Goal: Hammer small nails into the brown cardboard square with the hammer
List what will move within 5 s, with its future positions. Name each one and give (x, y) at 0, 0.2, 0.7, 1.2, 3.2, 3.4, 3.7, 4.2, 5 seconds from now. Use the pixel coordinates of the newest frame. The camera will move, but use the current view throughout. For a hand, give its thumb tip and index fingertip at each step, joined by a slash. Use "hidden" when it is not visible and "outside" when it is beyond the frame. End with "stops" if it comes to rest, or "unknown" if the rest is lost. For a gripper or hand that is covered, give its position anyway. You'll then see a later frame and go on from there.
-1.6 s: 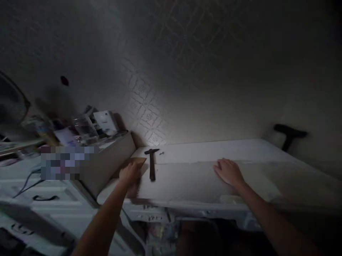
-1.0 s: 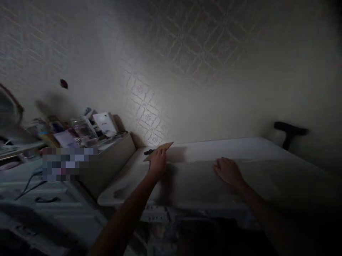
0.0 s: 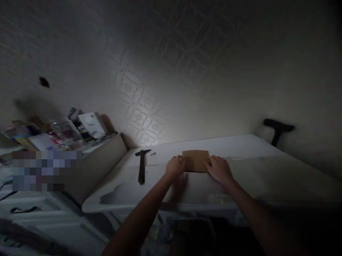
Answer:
dark hammer: (142, 166) (142, 166) (140, 165) (138, 164) (224, 156) (227, 157) stops
small metal nail: hidden hidden hidden hidden hidden hidden hidden (152, 155) (179, 156)
left hand: (183, 161)/(180, 159) (159, 162)/(155, 159) (142, 167)/(138, 170) (141, 166)/(139, 169) (154, 162)/(154, 162) (149, 161)/(149, 158) (150, 158)/(150, 156) (151, 156)/(151, 156) (184, 155)/(185, 156)
right hand: (206, 162)/(208, 159) (207, 163)/(206, 159) (207, 163)/(206, 159) (207, 162)/(206, 159) (219, 155)/(221, 158) (224, 157)/(227, 160) (226, 158)/(229, 159) (200, 154)/(200, 155) (203, 156)/(201, 156)

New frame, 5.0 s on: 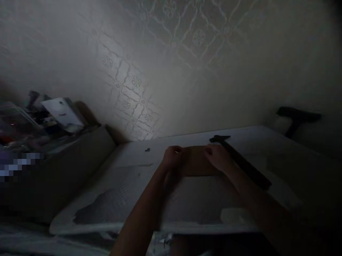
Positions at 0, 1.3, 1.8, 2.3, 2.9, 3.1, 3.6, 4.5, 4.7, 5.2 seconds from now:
brown cardboard square: (197, 161) (201, 161) (195, 153) stops
dark hammer: (238, 157) (238, 156) (215, 148) (213, 152) (212, 152) (211, 154) stops
left hand: (184, 151)/(185, 153) (189, 175)/(186, 155) (192, 164)/(183, 150) unknown
right hand: (206, 152)/(204, 152) (229, 153)/(232, 149) (213, 150)/(209, 146) (208, 155)/(201, 149) stops

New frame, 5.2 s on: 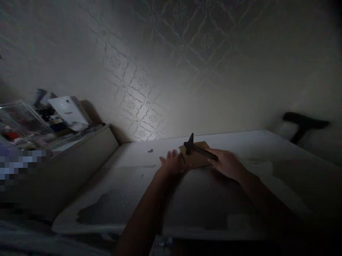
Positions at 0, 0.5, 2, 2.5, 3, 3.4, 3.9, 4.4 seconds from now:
small metal nail: (183, 159) (183, 159) hidden (175, 158) (179, 158) (181, 159) stops

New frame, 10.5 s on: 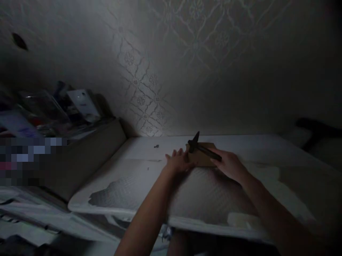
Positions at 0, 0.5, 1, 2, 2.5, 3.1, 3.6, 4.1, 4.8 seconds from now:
dark hammer: (218, 157) (218, 158) (218, 157) (219, 157) (218, 158) (219, 157) (218, 158) (236, 152) (241, 156)
right hand: (213, 159)/(206, 149) (213, 159)/(207, 150) (213, 159)/(206, 149) (214, 158)/(207, 149) (214, 158)/(207, 149) (214, 158)/(207, 149) (214, 158)/(207, 149) (230, 152)/(228, 145) (237, 155)/(236, 151)

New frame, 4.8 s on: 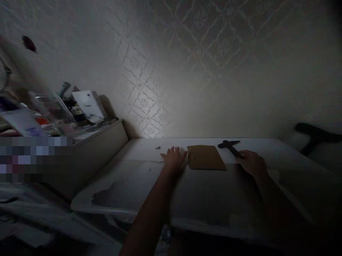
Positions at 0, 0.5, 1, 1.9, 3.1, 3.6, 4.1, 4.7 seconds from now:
dark hammer: (242, 159) (242, 159) (242, 162) (242, 162) (242, 162) (242, 162) (240, 159) (220, 158)
left hand: (185, 154)/(181, 149) (168, 149)/(160, 147) (163, 152)/(162, 151) (162, 152)/(159, 153) (193, 156)/(192, 159) (194, 158)/(192, 160) (196, 177)/(187, 154) (193, 171)/(190, 155)
right hand: (237, 158)/(237, 154) (237, 156)/(237, 153) (206, 164)/(204, 155) (206, 165)/(206, 157) (203, 170)/(200, 160) (232, 158)/(235, 152) (236, 158)/(236, 153) (216, 158)/(210, 149)

